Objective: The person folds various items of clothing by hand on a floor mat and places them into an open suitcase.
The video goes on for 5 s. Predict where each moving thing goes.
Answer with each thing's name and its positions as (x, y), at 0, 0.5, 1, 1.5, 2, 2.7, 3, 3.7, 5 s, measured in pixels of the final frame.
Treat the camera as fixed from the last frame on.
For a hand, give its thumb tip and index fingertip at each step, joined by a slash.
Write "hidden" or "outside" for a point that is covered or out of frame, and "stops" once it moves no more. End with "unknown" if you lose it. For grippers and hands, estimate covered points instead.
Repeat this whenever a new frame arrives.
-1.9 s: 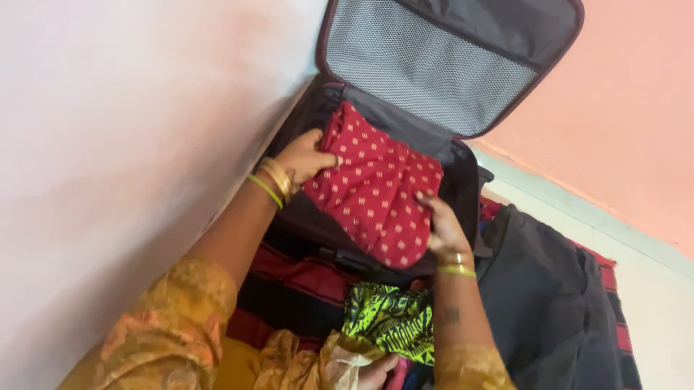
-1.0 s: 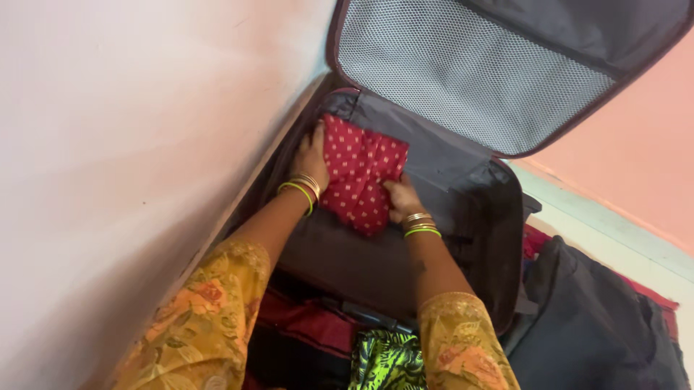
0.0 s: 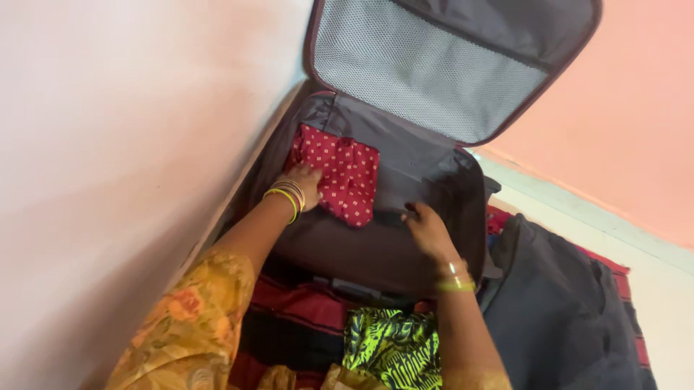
neon green and black leaf-print garment: (393, 347) (393, 347) (393, 347) outside outside (458, 389) (442, 371) (437, 377) (418, 363)
left hand: (319, 194)/(317, 172) (326, 257)/(326, 233) (347, 337)/(347, 320) outside/(345, 382) outside/(348, 373) outside/(343, 371) outside/(344, 369) (354, 388)/(344, 359) (373, 352)/(377, 329)
right hand: (406, 217)/(409, 207) (480, 341)/(479, 333) (437, 367)/(440, 340) (420, 376)/(419, 348) (421, 369)/(419, 354) (447, 349)/(448, 332) (426, 362)/(430, 339) (411, 371)/(410, 347) (419, 351)/(432, 336)

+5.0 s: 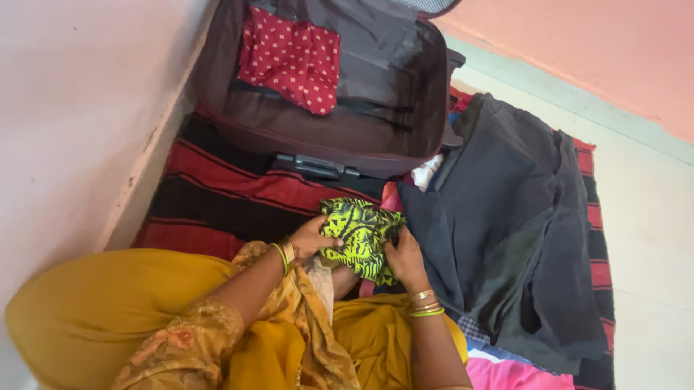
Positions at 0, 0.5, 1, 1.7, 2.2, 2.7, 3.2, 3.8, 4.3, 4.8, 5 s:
neon green and black leaf-print garment: (361, 236) (362, 237) (355, 252) (348, 254) (347, 250) (346, 250) (349, 249) (344, 253) (344, 251) (338, 251) (337, 253)
left hand: (341, 242)/(346, 223) (332, 235)/(338, 214) (310, 261)/(327, 237) (305, 293)/(307, 254) (301, 283)/(299, 242) (338, 323)/(353, 279) (341, 274)/(336, 248) (333, 343)/(351, 286) (332, 306)/(340, 299) (324, 309)/(337, 298) (320, 309)/(330, 299)
right hand: (385, 240)/(398, 227) (409, 239)/(413, 236) (388, 310)/(376, 275) (361, 340)/(349, 310) (364, 311)/(356, 293) (361, 299)/(361, 301) (361, 272)/(374, 237) (368, 258)/(363, 238) (357, 261)/(362, 232) (353, 245)/(350, 229) (358, 237)/(355, 225)

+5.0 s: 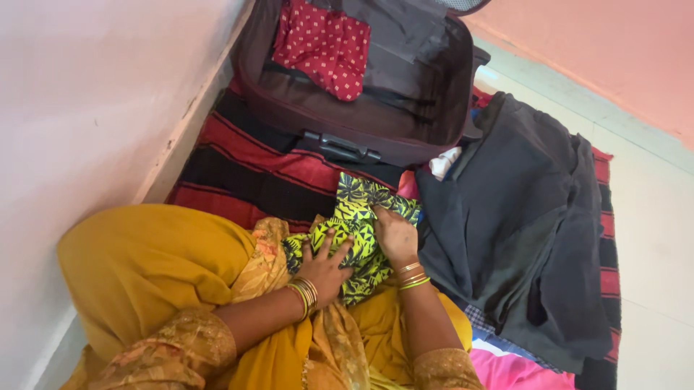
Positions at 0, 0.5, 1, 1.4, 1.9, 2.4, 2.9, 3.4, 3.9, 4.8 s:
neon green and black leaf-print garment: (356, 231) (381, 216) (349, 195) (329, 190) (311, 193) (309, 187) (285, 179) (277, 170) (299, 172) (314, 205)
left hand: (335, 282)/(345, 274) (328, 255)/(333, 250) (249, 187)/(247, 176) (229, 167)/(227, 156) (220, 160)/(229, 150) (372, 267)/(362, 220) (329, 213)/(333, 202) (316, 197)/(325, 194) (279, 150)/(300, 124) (378, 305)/(385, 298)
right hand: (377, 218)/(375, 206) (438, 198)/(434, 195) (449, 206)/(441, 201) (419, 208)/(408, 203) (399, 210)/(388, 208) (400, 210)/(389, 205) (378, 211)/(376, 210) (380, 207)/(377, 194) (378, 162)/(380, 146) (416, 234)/(410, 220)

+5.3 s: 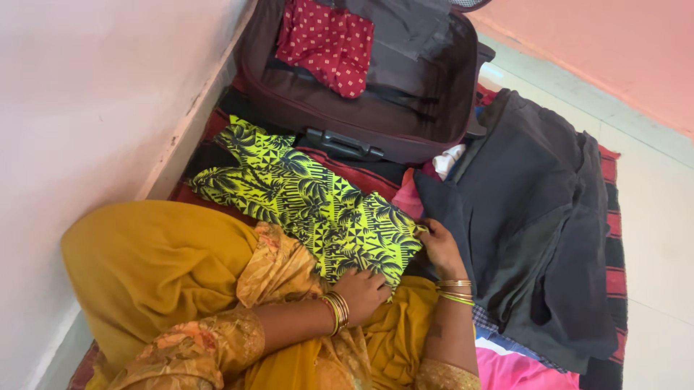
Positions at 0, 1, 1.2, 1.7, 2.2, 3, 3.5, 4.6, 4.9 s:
neon green and black leaf-print garment: (312, 203) (326, 209) (314, 204) (296, 198) (291, 191) (292, 191) (323, 200) (309, 190) (301, 190)
left hand: (376, 301)/(382, 294) (380, 292)/(392, 280) (354, 277)/(357, 261) (297, 254)/(291, 235) (330, 266)/(333, 240) (324, 256)/(326, 245) (356, 264)/(358, 257) (291, 223)/(279, 190) (308, 245)/(310, 226)
right hand: (418, 231)/(414, 222) (442, 239)/(433, 224) (421, 214)/(414, 201) (343, 182)/(334, 170) (369, 212)/(357, 191) (369, 207)/(357, 194) (406, 211)/(396, 198) (361, 186)/(359, 171) (360, 202)/(347, 179)

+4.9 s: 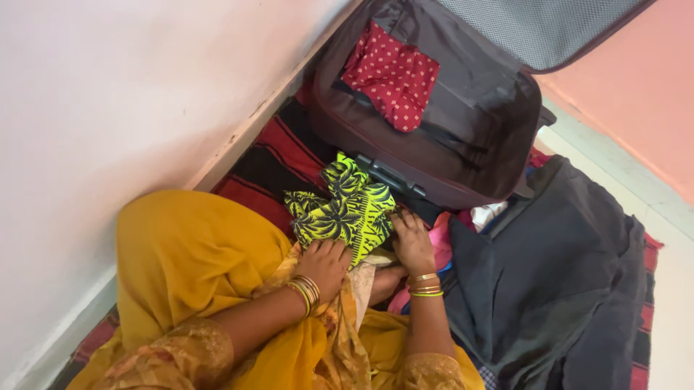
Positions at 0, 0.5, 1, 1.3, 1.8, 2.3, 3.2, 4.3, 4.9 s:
neon green and black leaf-print garment: (346, 213) (348, 213) (390, 250) (397, 244) (368, 220) (371, 220) (366, 211) (437, 118) (388, 126)
left hand: (342, 268)/(348, 250) (343, 264)/(342, 257) (374, 290)/(371, 282) (361, 249)/(358, 242) (343, 205)/(321, 196) (338, 221)/(319, 182) (345, 229)/(357, 211) (395, 91)/(414, 86) (357, 117)/(358, 114)
right hand: (397, 237)/(391, 212) (396, 234)/(386, 215) (438, 259)/(436, 240) (429, 245)/(431, 232) (400, 224)/(402, 214) (402, 216)/(418, 212) (391, 240)/(392, 213) (458, 146)/(467, 116) (410, 169)/(406, 149)

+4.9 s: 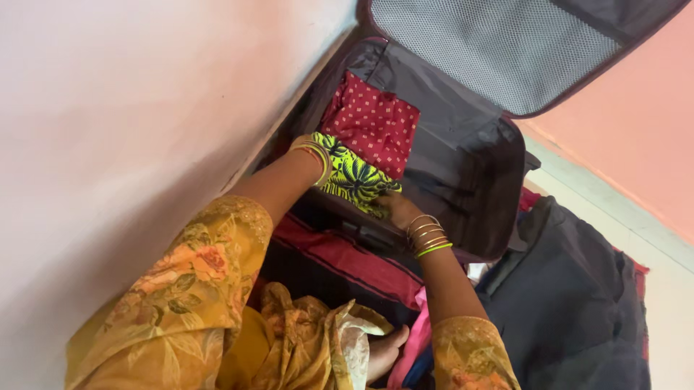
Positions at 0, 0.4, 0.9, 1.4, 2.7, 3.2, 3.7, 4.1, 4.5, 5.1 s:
dark grey trousers: (564, 304) (564, 304) (564, 304) (564, 304) (570, 348) (595, 367) (599, 372) (589, 365) (594, 364) (571, 354)
left hand: (322, 170)/(323, 165) (326, 182)/(321, 170) (317, 173)/(315, 171) (322, 173)/(320, 158) (295, 215)/(299, 163) (285, 236)/(289, 208) (290, 241)/(291, 227) (289, 253)/(292, 236) stops
right hand: (380, 214)/(375, 195) (371, 218)/(370, 208) (368, 217)/(370, 207) (398, 210)/(409, 203) (449, 312)/(482, 306) (410, 352)/(417, 335) (435, 326)/(449, 315) (462, 336)/(475, 338) (416, 324)/(440, 296) (503, 357)/(507, 367)

